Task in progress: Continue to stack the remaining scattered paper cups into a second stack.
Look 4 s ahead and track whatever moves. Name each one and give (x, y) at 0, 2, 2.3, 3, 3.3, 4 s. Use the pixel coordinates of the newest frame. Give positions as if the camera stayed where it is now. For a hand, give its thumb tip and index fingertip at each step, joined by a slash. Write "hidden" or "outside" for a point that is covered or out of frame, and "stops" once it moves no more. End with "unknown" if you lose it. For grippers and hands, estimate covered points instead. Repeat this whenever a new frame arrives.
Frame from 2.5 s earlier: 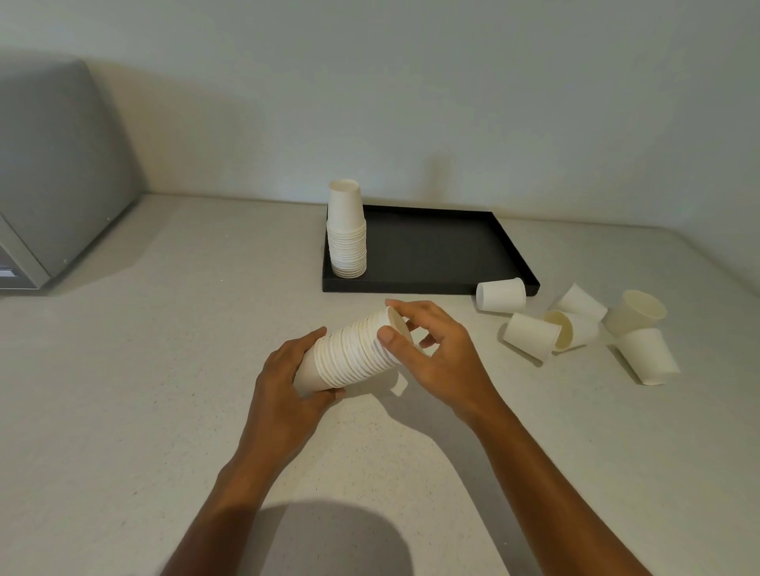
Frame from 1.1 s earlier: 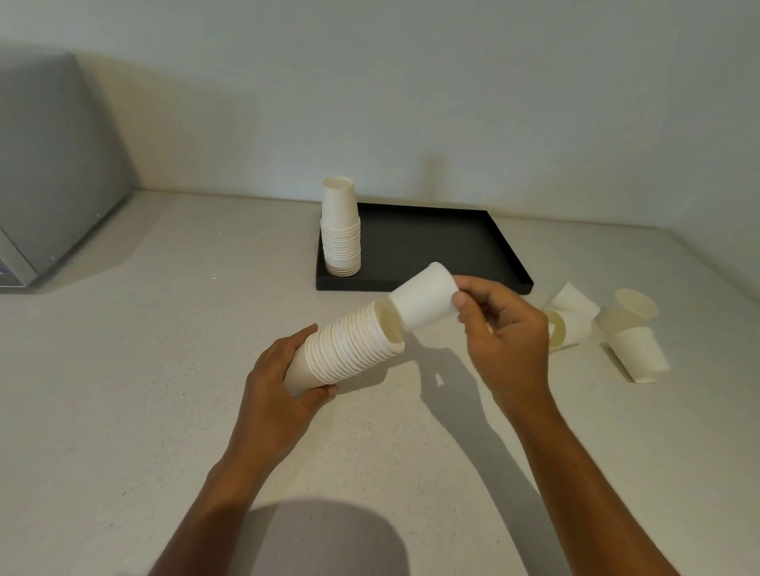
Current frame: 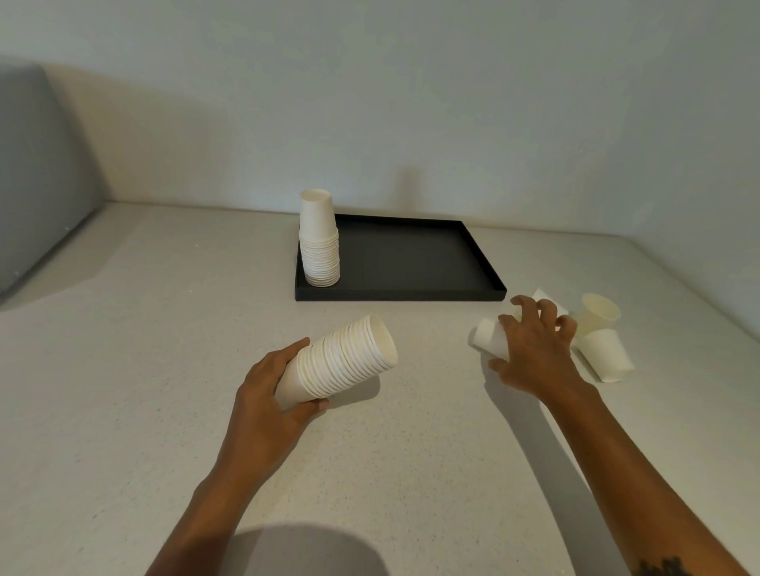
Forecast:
stack of white paper cups: (336, 362) (371, 384) (366, 380) (369, 381) (376, 387) (460, 402)
white paper cup: hidden (521, 333) (515, 329) (438, 360) hidden hidden
left hand: (323, 398)/(296, 347) (329, 413)/(309, 380) (330, 406)/(307, 363) (354, 412)/(340, 356) (330, 414)/(313, 384) (448, 441)/(430, 376)
right hand: (487, 363)/(499, 319) (533, 368)/(513, 307) (503, 349)/(511, 303) (419, 387)/(441, 332) (413, 414)/(432, 343) (585, 376)/(630, 351)

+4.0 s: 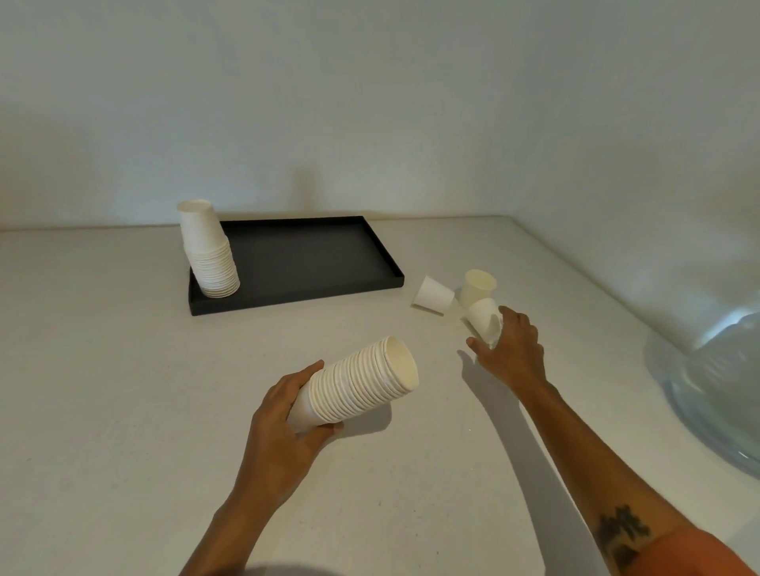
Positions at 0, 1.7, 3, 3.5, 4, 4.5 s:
stack of white paper cups: (353, 385) (379, 356) (370, 339) (367, 339) (372, 341) (372, 346)
white paper cup: (486, 319) (433, 315) hidden hidden hidden hidden
white paper cup: (435, 295) (435, 295) (423, 294) (450, 277) (415, 313) hidden
left hand: (345, 421)/(323, 366) (363, 394)/(339, 366) (358, 372)/(329, 332) (355, 373)/(322, 337) (357, 371)/(332, 335) (341, 374)/(308, 356)
right hand: (467, 342)/(500, 314) (449, 316)/(441, 294) (412, 303)/(427, 271) (455, 276)/(459, 259) (413, 326)/(411, 293) (461, 303)/(476, 263)

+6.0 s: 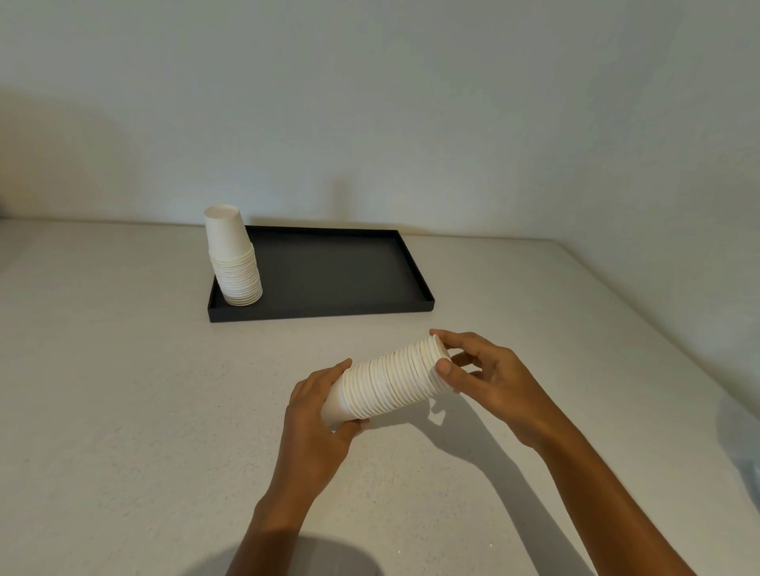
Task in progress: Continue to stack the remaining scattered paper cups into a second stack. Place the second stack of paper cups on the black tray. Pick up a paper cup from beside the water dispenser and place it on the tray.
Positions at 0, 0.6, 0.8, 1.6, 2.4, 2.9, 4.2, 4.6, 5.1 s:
stack of white paper cups: (385, 381) (360, 362) (344, 332) (323, 227) (322, 245) (328, 246) (327, 252) stops
left hand: (371, 416)/(347, 362) (334, 388)/(300, 321) (312, 336)/(273, 271) (324, 194)/(322, 163) (322, 235)/(321, 194) (336, 243)/(320, 186) (418, 334)/(399, 274) (549, 400)/(537, 331) outside
right hand: (443, 363)/(438, 330) (435, 344)/(423, 340) (414, 349)/(400, 337) (303, 288)/(324, 246) (307, 293)/(332, 259) (314, 286)/(338, 254) (486, 340)/(518, 301) (642, 424)/(690, 386) outside

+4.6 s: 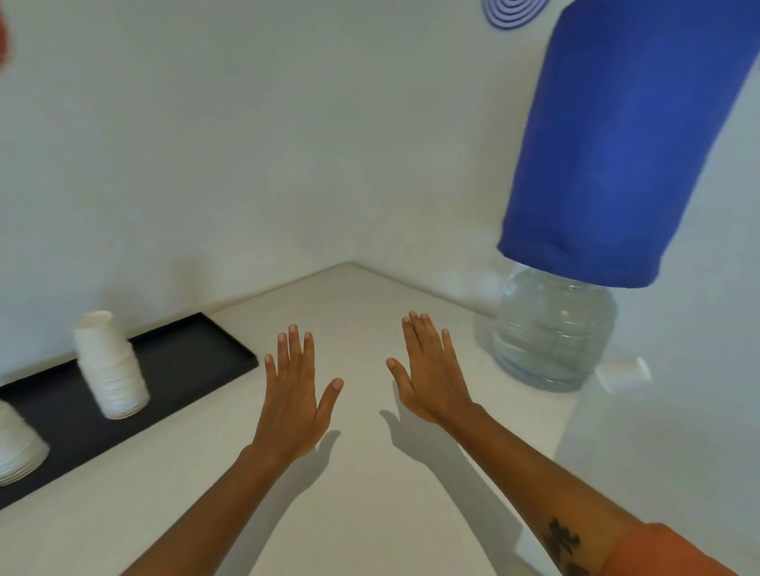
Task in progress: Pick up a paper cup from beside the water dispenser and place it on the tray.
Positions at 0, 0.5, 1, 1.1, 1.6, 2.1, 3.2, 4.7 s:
white paper cup: (623, 374) (623, 374) (623, 374) (625, 371) (631, 369) (631, 347) (211, 354) outside
left hand: (342, 378)/(314, 336) (519, 380)/(497, 337) (619, 403)/(604, 387) (626, 404)/(599, 385) (634, 404)/(617, 382) (634, 365)/(617, 362) (211, 398)/(207, 382) outside
right hand: (400, 358)/(415, 320) (559, 358)/(569, 333) (633, 372)/(649, 353) (631, 372)/(646, 355) (635, 373)/(646, 355) (626, 347)/(644, 326) (194, 358)/(214, 319) outside

